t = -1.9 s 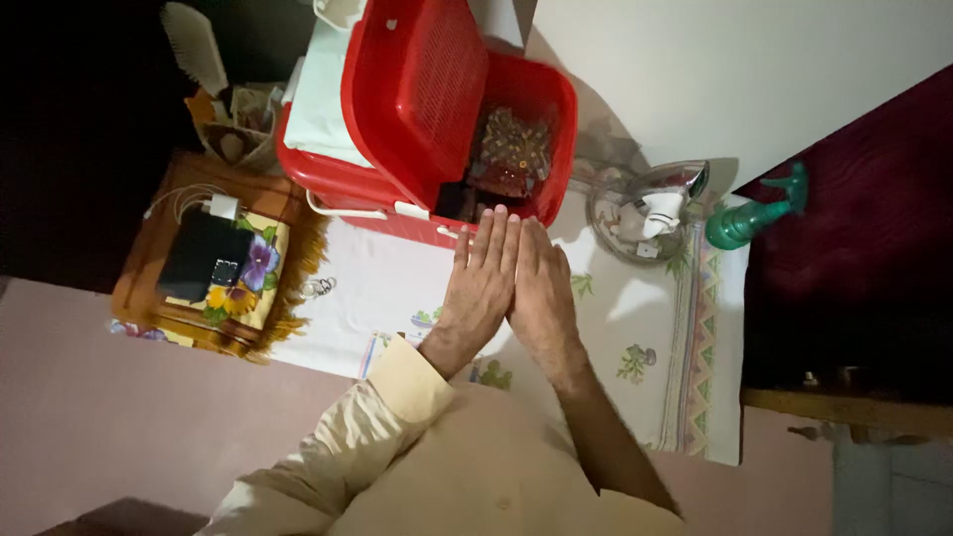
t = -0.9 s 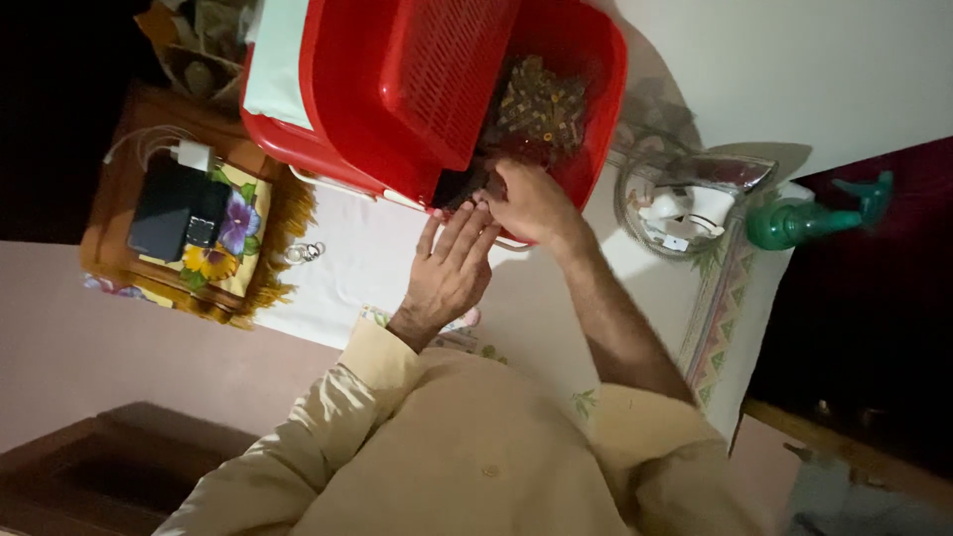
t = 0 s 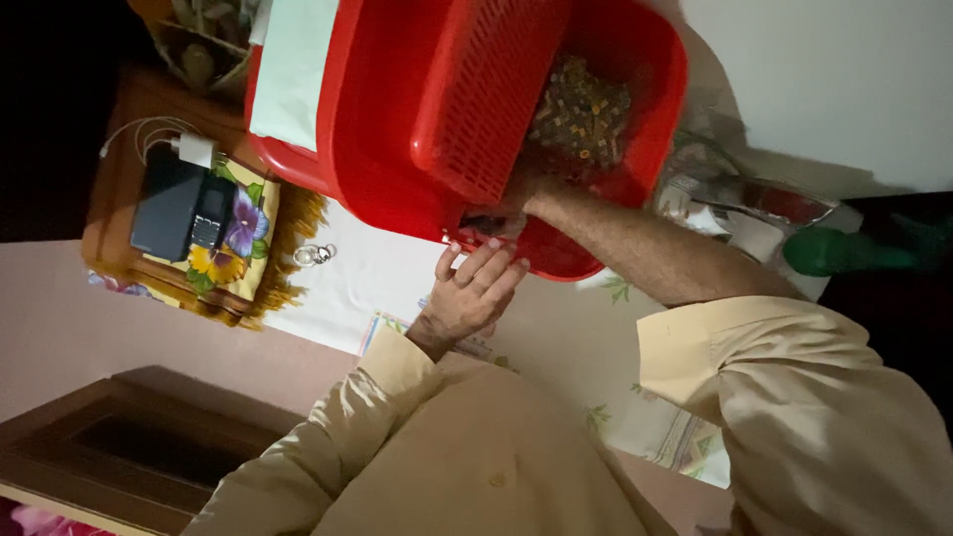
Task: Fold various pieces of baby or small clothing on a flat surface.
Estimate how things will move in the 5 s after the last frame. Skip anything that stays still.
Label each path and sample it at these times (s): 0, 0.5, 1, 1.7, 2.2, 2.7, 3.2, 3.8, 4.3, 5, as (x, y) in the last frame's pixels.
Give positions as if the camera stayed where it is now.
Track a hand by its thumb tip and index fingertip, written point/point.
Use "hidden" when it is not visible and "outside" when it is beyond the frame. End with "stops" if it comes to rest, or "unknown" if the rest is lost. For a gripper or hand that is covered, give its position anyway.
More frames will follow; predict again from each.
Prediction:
red plastic basket: (476, 127) (457, 124) (455, 121) (443, 160) (518, 510) stops
pale green baby pants: hidden hidden hidden (590, 225) (639, 315) (670, 410) (691, 423) (716, 438) (692, 433) (632, 379)
bundle of navy, purple and patterned clothes: hidden hidden hidden (520, 197) (652, 204) (700, 289) (722, 312) (714, 327) (750, 341) (750, 341)
left hand: (508, 274)/(523, 259) (508, 270)/(519, 257) (505, 270)/(520, 257) (511, 290)/(515, 267) (586, 365)/(593, 328) (650, 383)/(651, 329) (690, 374)/(677, 338) (681, 455)/(691, 374) (672, 462)/(696, 414) (650, 428)/(622, 378)
right hand: (477, 184)/(473, 168) (523, 210)/(521, 195) (496, 189)/(501, 178) (547, 217)/(552, 167) (731, 269)/(721, 224) (717, 363)/(733, 315) (742, 386)/(796, 350) (780, 435)/(781, 415) (729, 420)/(748, 408) (660, 399)/(674, 372)

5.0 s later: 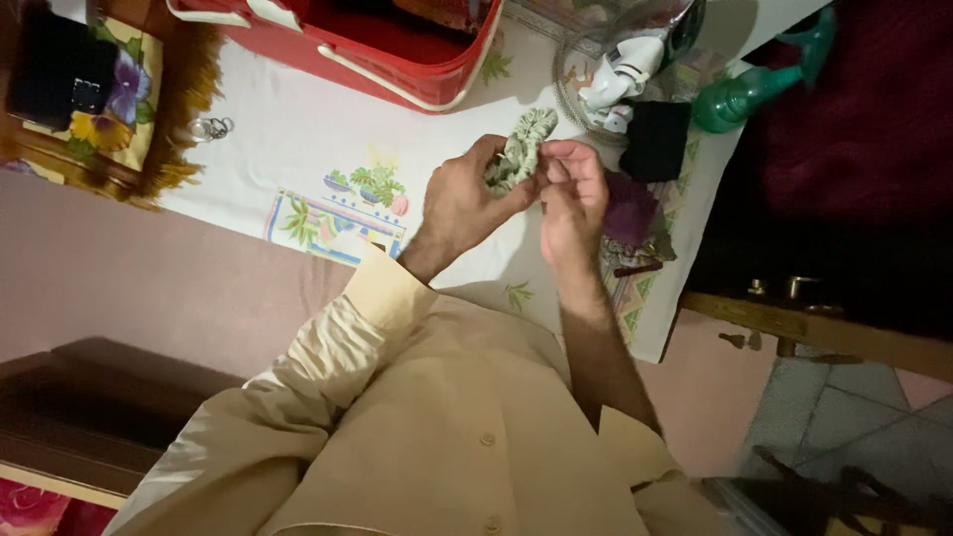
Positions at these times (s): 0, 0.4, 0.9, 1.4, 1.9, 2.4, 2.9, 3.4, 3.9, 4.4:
pale green baby pants: (520, 152) (529, 190) (468, 182) (446, 167) (430, 185) (433, 186) (397, 178) (395, 175) (394, 184) (415, 191)
left hand: (532, 187)/(511, 148) (498, 187)/(526, 167) (395, 165)/(404, 153) (376, 170)/(366, 167) (376, 210)/(346, 178) (398, 180)/(382, 141) (331, 144)/(314, 129) (356, 193)/(283, 144) (339, 180)/(288, 137) (374, 194)/(380, 170)
right hand: (547, 184)/(558, 148) (539, 204)/(560, 154) (571, 176)/(579, 180) (465, 241)/(482, 199) (481, 237)/(485, 228) (463, 256)/(480, 238) (474, 232)/(489, 217) (500, 229)/(520, 191) (482, 192)/(498, 161) (461, 172)/(468, 149)

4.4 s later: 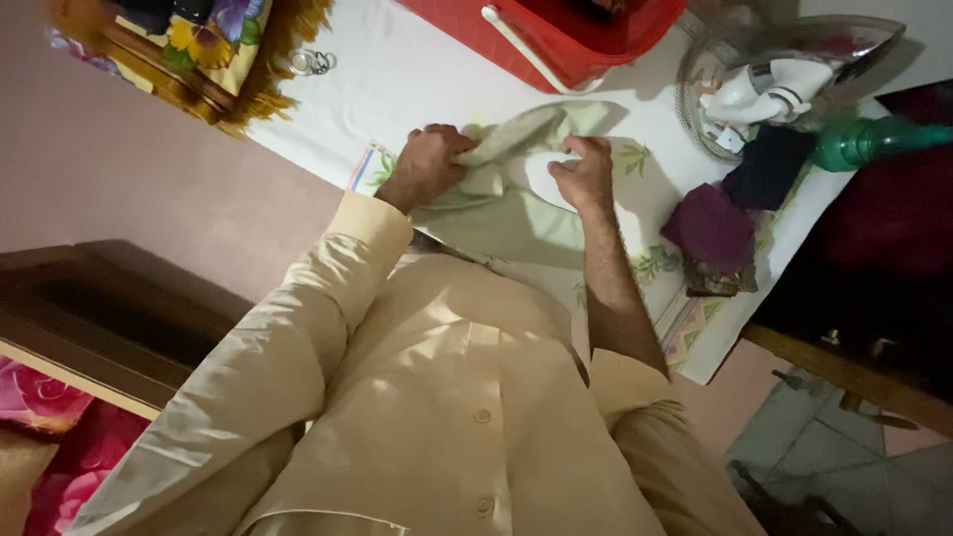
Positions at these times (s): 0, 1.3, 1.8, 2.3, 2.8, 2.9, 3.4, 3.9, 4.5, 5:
pale green baby pants: (502, 176) (472, 154) (473, 159) (464, 160) (469, 142) (471, 141) (481, 164) (472, 164) (495, 184) (470, 175)
left hand: (464, 173)/(474, 149) (430, 146)/(394, 99) (440, 157)/(413, 111) (429, 159)/(402, 104) (445, 191)/(450, 181) (447, 195)/(449, 184) (463, 153)/(464, 114) (472, 129)/(474, 107) (474, 186)/(495, 170) (424, 131)/(428, 110)
right hand: (550, 163)/(562, 141) (476, 197)/(485, 156) (497, 223)/(488, 173) (527, 229)/(542, 211) (551, 199)/(551, 190) (550, 203)/(549, 196) (547, 205)/(555, 194) (497, 194)/(499, 159) (546, 134)/(549, 132) (600, 138)/(587, 126)

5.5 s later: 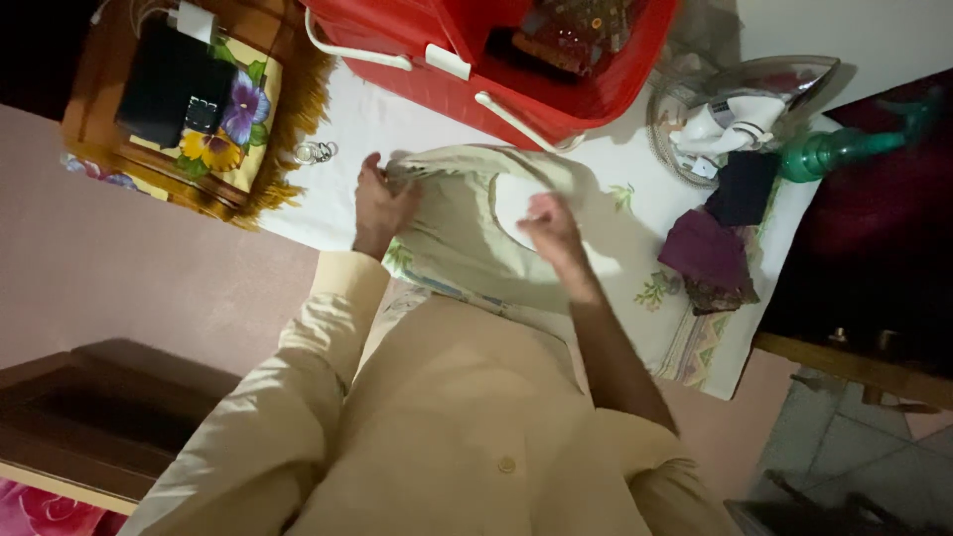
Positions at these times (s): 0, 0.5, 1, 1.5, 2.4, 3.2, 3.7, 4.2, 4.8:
pale green baby pants: (465, 220) (462, 214) (463, 215) (464, 212) (468, 209) (466, 216) (472, 220) (478, 214) (492, 235)
left hand: (416, 184)/(374, 156) (418, 226)/(388, 175) (420, 229)/(391, 171) (432, 275)/(443, 253) (441, 260)/(454, 237) (436, 200)/(440, 170) (454, 171)/(449, 137) (466, 201)/(463, 186) (435, 252)/(447, 236)
right hand: (520, 218)/(529, 197) (498, 258)/(512, 218) (501, 258)/(507, 233) (459, 291)/(474, 252) (544, 270)/(533, 260) (538, 280)/(527, 272) (510, 254)/(510, 238) (538, 201)/(514, 210) (569, 219)/(566, 218)

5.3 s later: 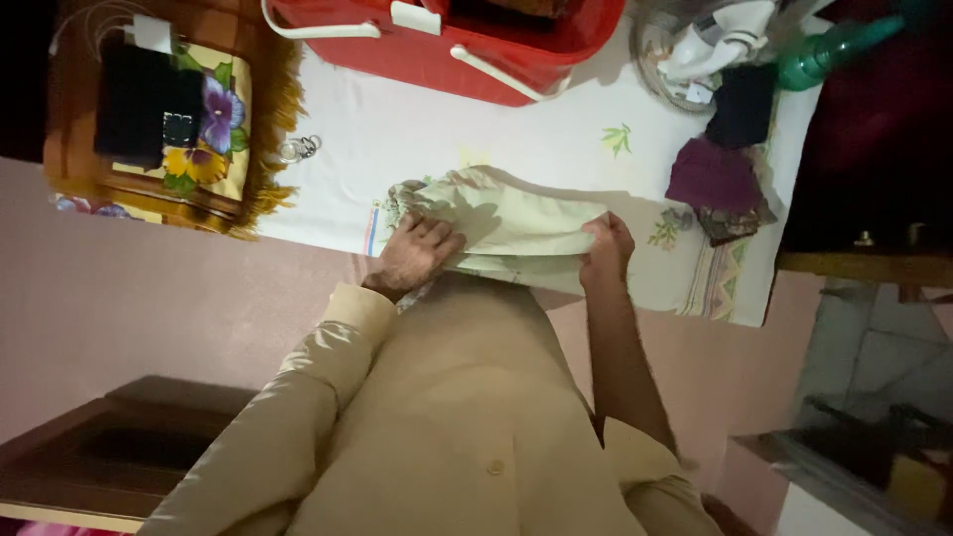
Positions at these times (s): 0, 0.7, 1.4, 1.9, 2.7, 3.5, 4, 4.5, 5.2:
pale green baby pants: (502, 226) (482, 243) (472, 245) (478, 242) (481, 234) (479, 230) (481, 237) (481, 229) (480, 189)
left hand: (445, 250)/(459, 236) (436, 285)/(445, 272) (435, 281)/(435, 273) (445, 277)/(441, 256) (426, 223)/(407, 206) (438, 226)/(408, 187) (447, 243)/(437, 220) (430, 217)/(424, 175) (427, 176)/(386, 128)
right hand: (590, 224)/(599, 210) (564, 257)/(569, 261) (560, 264)/(565, 267) (553, 246)/(567, 228) (489, 186)/(498, 168) (498, 197)/(497, 166) (499, 211)/(505, 191) (508, 233)/(514, 200) (554, 231)/(556, 203)

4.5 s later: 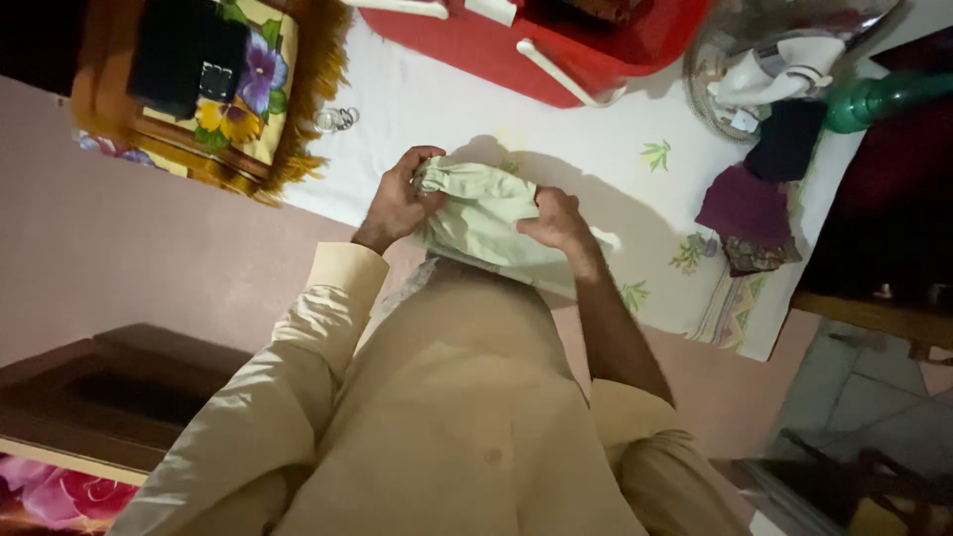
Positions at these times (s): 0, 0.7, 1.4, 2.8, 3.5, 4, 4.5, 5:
pale green baby pants: (491, 216) (496, 175) (517, 166) (528, 181) (532, 187) stops
left hand: (441, 197)/(441, 154) (443, 155)/(408, 101) (448, 158)/(411, 114) (483, 217)/(495, 206) (482, 223)/(495, 212) (523, 213)/(535, 182) (530, 232)/(526, 158) (478, 162)/(492, 136)
right hand: (516, 225)/(526, 193) (562, 228)/(567, 201) (621, 202)/(642, 169) (606, 234)/(598, 226) (601, 245)/(594, 231) (536, 219)/(539, 182) (531, 230)/(559, 186) (545, 227)/(568, 186)

